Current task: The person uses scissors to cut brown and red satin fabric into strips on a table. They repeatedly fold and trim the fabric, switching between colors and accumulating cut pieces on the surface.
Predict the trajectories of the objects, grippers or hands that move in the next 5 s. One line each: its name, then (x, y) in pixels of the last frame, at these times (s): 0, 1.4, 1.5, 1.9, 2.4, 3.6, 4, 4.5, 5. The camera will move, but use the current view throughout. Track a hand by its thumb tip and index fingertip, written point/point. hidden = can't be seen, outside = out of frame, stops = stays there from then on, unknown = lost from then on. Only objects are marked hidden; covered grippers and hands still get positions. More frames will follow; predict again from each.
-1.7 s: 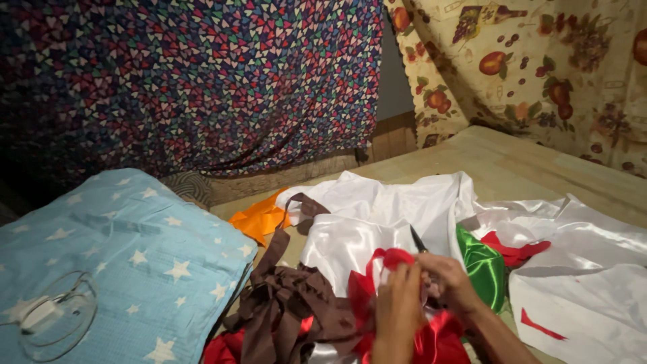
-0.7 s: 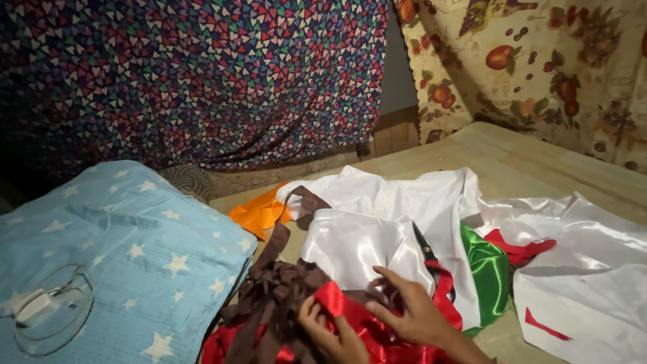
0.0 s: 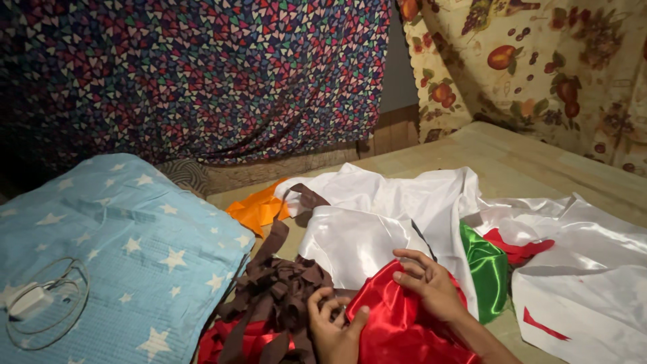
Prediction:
black scissors: (429, 253) (429, 253) (429, 253) (438, 266) (445, 265) (464, 195) (376, 300) (477, 252) (483, 279)
large red satin piece: (402, 322) (410, 355) (408, 361) outside outside outside outside stops
left hand: (364, 306)/(330, 289) (380, 321)/(358, 287) (378, 315)/(356, 288) (381, 324)/(357, 292) (373, 323)/(352, 293) (355, 318)/(344, 288) (362, 313)/(347, 289) (347, 318)/(338, 294) (346, 321)/(347, 289)
right hand: (396, 277)/(394, 254) (443, 270)/(446, 263) (457, 304)/(467, 298) (433, 310)/(436, 294) (444, 290)/(456, 293) (472, 226)/(481, 215) (403, 322)/(393, 323) (512, 261)/(500, 267) (519, 288)/(508, 294)

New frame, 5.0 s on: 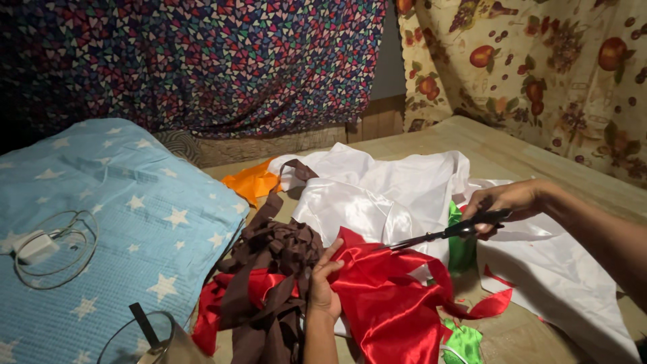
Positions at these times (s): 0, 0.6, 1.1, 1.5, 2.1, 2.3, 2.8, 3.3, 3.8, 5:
black scissors: (453, 232) (444, 236) (439, 237) (439, 237) (425, 245) (421, 246) (407, 254) (405, 256) (415, 257) (390, 230)
large red satin piece: (389, 298) (389, 298) (389, 298) (392, 298) (389, 300) (388, 299) (391, 299) (392, 300) (394, 303) (354, 261)
left hand: (340, 264)/(341, 240) (333, 257)/(341, 237) (332, 257)/(341, 236) (331, 256)/(345, 235) (329, 255)/(346, 235) (326, 254)/(346, 237) (321, 252)/(351, 240) (318, 248)/(355, 239) (320, 248)/(349, 239) (357, 234)/(349, 217)
right hand: (481, 232)/(471, 240) (472, 242)/(468, 244) (463, 245)/(457, 249) (462, 244)/(461, 247) (447, 254)/(442, 254) (445, 254)/(440, 254) (432, 264)/(429, 264) (427, 264)/(428, 265) (443, 278)/(451, 266) (387, 238)/(385, 250)

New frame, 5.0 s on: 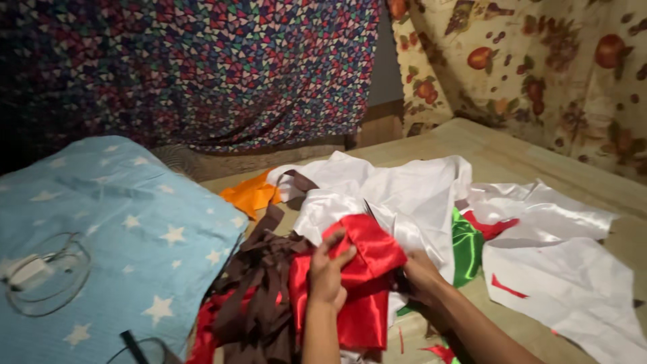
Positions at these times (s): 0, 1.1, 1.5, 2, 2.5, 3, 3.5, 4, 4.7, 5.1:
black scissors: (389, 245) (387, 245) (387, 245) (387, 245) (387, 245) (392, 255) (392, 254) (401, 253) (420, 315) (409, 320)
large red satin piece: (352, 278) (353, 293) stops
left hand: (353, 250)/(345, 232) (366, 276)/(342, 244) (364, 266)/(361, 261) (370, 275)/(366, 267) (364, 272)/(353, 250) (358, 269)/(340, 246) (363, 279)/(355, 253) (358, 271)/(353, 254) (347, 268)/(336, 250) (349, 268)/(338, 247)
right hand: (386, 253)/(384, 265) (380, 263)/(381, 251) (378, 268)/(376, 264) (386, 261)/(392, 252) (386, 265)/(387, 258) (402, 279)/(411, 272) (404, 282)/(401, 256) (404, 275)/(418, 258) (451, 308)/(439, 321) (450, 310)/(424, 324)

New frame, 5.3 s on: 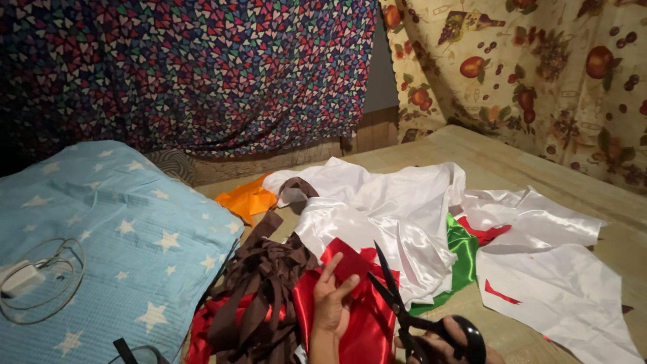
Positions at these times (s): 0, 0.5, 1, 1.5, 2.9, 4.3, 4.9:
black scissors: (407, 318) (410, 313) (411, 320) (413, 316) (399, 292) (393, 284) (403, 259)
left hand: (357, 279)/(342, 253) (362, 284)/(347, 253) (363, 285)/(348, 254) (367, 287)/(352, 254) (366, 289)/(353, 255) (375, 300)/(364, 260) (348, 278)/(339, 265)
right hand: (446, 315)/(413, 331) (446, 308)/(407, 335) (436, 326)/(419, 344) (437, 313)/(416, 336) (417, 277)/(409, 313) (397, 270)/(395, 295) (397, 265)/(401, 249)

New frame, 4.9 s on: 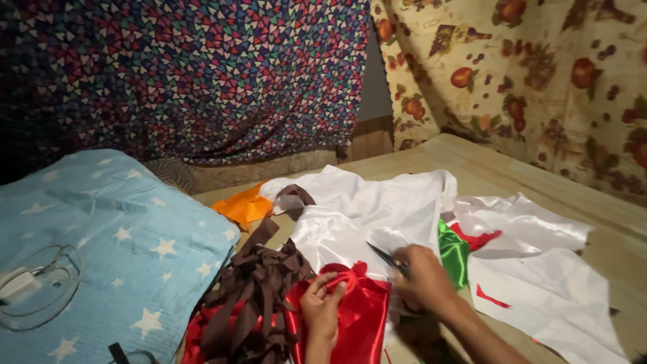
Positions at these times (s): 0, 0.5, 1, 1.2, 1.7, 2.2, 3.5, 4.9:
black scissors: (398, 266) (414, 272) stops
large red satin piece: (347, 313) (336, 306) (331, 300) (332, 296) (325, 298) stops
left hand: (344, 285)/(336, 272) (342, 279)/(337, 268) (331, 272)/(325, 267) (319, 272)/(311, 264) (344, 279)/(348, 279) (336, 274)/(332, 270) (334, 272)/(333, 269) (338, 271)/(339, 268)
right hand: (391, 272)/(395, 256) (358, 274)/(357, 272) (364, 258)/(360, 261) (381, 250)/(377, 251) (371, 255)/(372, 248) (362, 271)/(364, 242) (350, 285)/(346, 275) (355, 274)/(353, 272)

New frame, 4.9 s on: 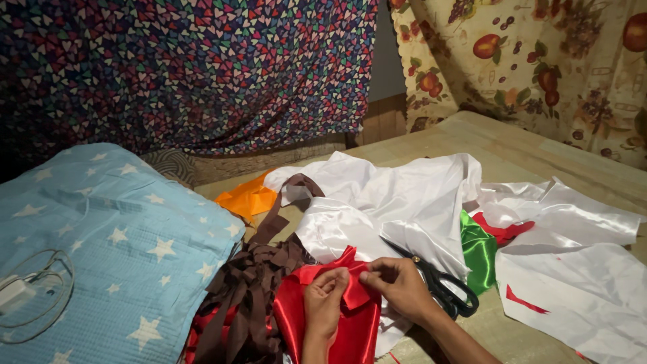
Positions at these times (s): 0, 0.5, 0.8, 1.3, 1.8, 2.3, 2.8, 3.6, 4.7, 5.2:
left hand: (345, 274)/(347, 270) (354, 281)/(343, 279) (348, 276)/(339, 280) (352, 279)/(345, 277) (356, 284)/(353, 274) (356, 283)/(353, 272) (354, 283)/(351, 272) (359, 290)/(355, 272) (366, 294)/(361, 279) (358, 291)/(351, 275)
right hand: (364, 277)/(362, 275) (368, 276)/(367, 257) (366, 276)/(367, 255) (369, 274)/(369, 254) (371, 272)/(372, 254) (371, 267)/(373, 256) (373, 266)/(372, 258) (372, 271)/(372, 258) (371, 283)/(371, 264) (423, 298)/(431, 289)

